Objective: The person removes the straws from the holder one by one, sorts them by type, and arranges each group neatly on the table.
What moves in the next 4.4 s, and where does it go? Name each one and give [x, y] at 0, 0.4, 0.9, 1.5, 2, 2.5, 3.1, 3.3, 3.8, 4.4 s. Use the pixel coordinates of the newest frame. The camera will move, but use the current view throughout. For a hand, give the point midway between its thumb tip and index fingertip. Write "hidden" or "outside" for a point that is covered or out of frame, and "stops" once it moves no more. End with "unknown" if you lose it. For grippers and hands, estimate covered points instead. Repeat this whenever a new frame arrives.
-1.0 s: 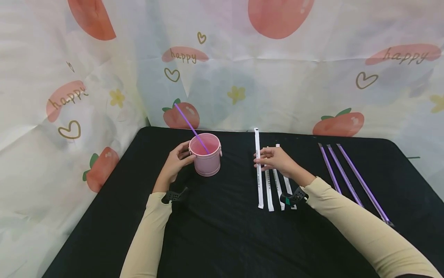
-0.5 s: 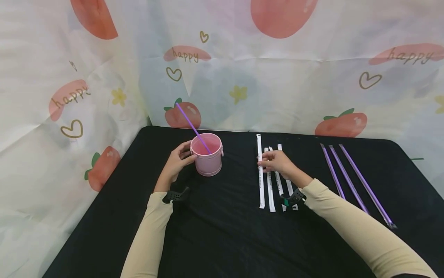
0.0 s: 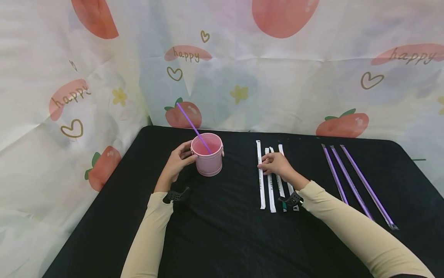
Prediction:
right hand: [267, 164] [268, 165] [269, 165] [270, 155] [255, 138] [232, 129] [216, 121] [212, 121] [205, 125] [203, 133]

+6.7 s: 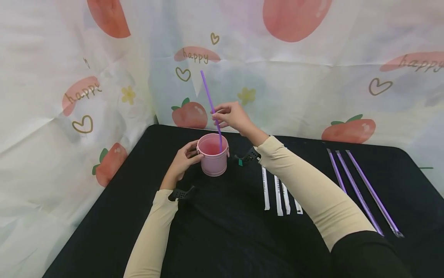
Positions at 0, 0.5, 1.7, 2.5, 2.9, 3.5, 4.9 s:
purple bendy straw: [214, 110] [227, 103] [277, 116] [326, 142] [346, 152] [371, 165] [396, 185]
right hand: [220, 115] [232, 107] [281, 118] [327, 140] [348, 148] [374, 159] [395, 176]

